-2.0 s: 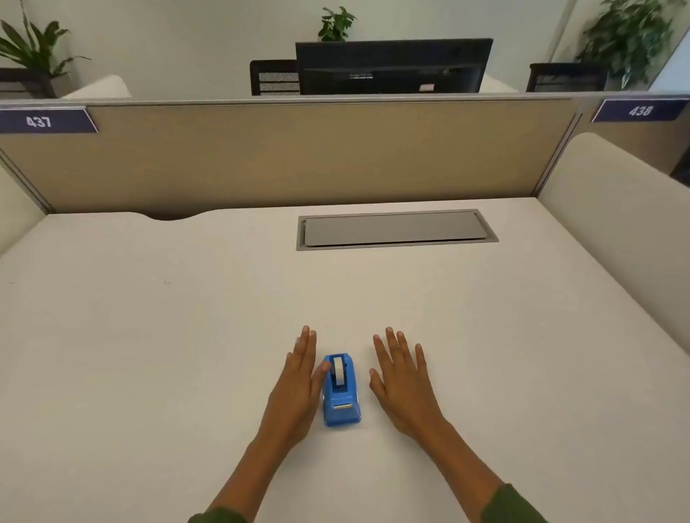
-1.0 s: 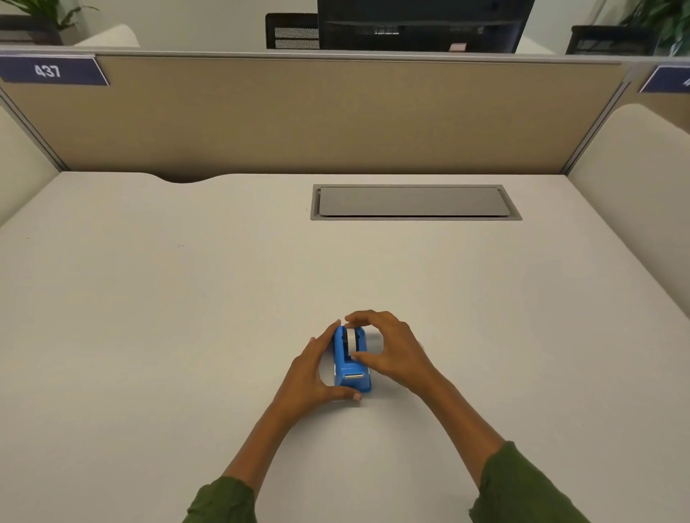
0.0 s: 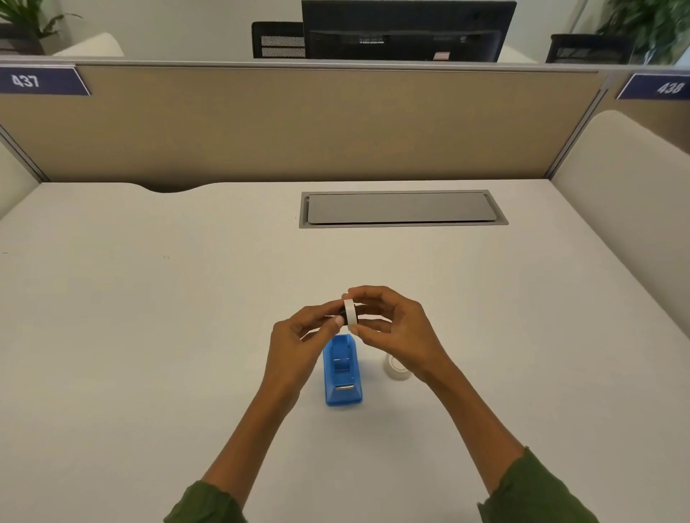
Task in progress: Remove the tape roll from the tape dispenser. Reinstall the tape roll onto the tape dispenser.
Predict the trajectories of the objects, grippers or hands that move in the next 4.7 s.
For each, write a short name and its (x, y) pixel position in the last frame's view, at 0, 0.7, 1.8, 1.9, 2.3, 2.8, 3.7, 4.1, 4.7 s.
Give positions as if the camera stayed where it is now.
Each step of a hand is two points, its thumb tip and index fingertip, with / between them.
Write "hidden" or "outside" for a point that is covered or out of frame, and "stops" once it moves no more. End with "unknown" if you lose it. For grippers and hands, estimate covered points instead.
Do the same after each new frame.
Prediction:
thin white tape roll: (350, 313) (364, 294) (350, 308) stops
thick clear tape roll: (397, 368) (397, 368) (401, 352) (402, 342) (396, 335) (382, 333) (352, 380) (349, 350) (336, 345)
black plastic spindle: (344, 313) (339, 314) (357, 336) (360, 336) (378, 332) (388, 335) (362, 381) (357, 350) (344, 346)
left hand: (340, 320)/(341, 303) (334, 321)/(334, 305) (357, 344)/(355, 326) (360, 343)/(357, 325) (370, 340)/(369, 321) (372, 341)/(376, 323) (351, 391)/(347, 365) (339, 393)/(314, 327) (351, 397)/(330, 327)
right hand: (352, 328)/(351, 295) (362, 305)/(364, 278) (396, 370)/(392, 339) (399, 363)/(399, 328) (388, 364)/(390, 314) (385, 359)/(388, 302) (364, 392)/(359, 370) (353, 358)/(353, 340) (342, 351)/(342, 334)

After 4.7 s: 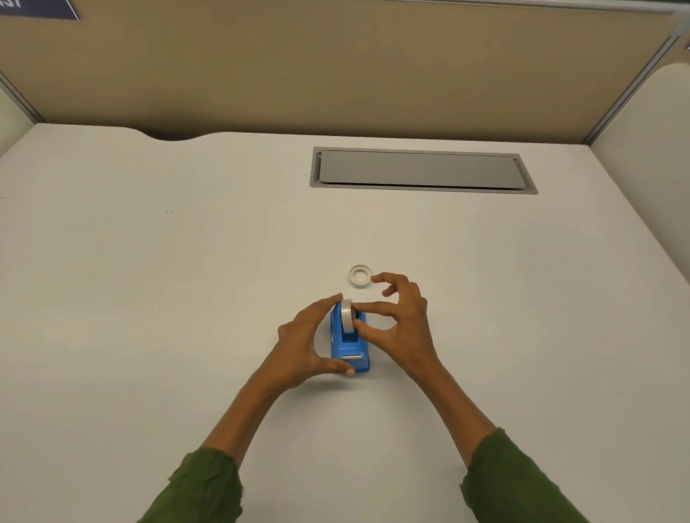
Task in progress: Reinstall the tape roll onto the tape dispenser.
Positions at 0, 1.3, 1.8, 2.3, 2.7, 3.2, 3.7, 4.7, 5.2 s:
left hand: (358, 367)/(339, 294) (358, 365)/(339, 296) (361, 363)/(340, 293) (352, 335)/(344, 296) (349, 333)/(343, 297) (353, 338)/(343, 298) (353, 329)/(344, 294) (355, 326)/(346, 293) (357, 339)/(348, 295)
right hand: (351, 320)/(351, 302) (354, 333)/(361, 299) (353, 322)/(356, 313) (348, 326)/(350, 295) (346, 319)/(347, 297) (352, 303)/(352, 300) (351, 315)/(350, 309) (350, 301)/(350, 301) (352, 314)/(352, 312)

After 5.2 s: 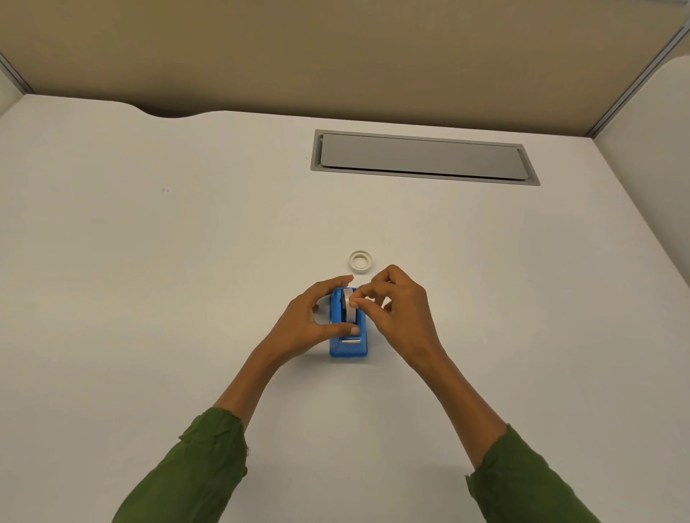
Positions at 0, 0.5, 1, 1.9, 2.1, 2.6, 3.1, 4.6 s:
left hand: (357, 323)/(349, 280) (354, 318)/(350, 282) (350, 335)/(343, 279) (358, 351)/(349, 285) stops
right hand: (353, 299)/(353, 296) (353, 315)/(352, 311) (352, 321)/(352, 315) (353, 337)/(357, 331) (355, 336)/(359, 332) (353, 343)/(360, 334) (352, 343)/(361, 338) (360, 331)/(376, 304)

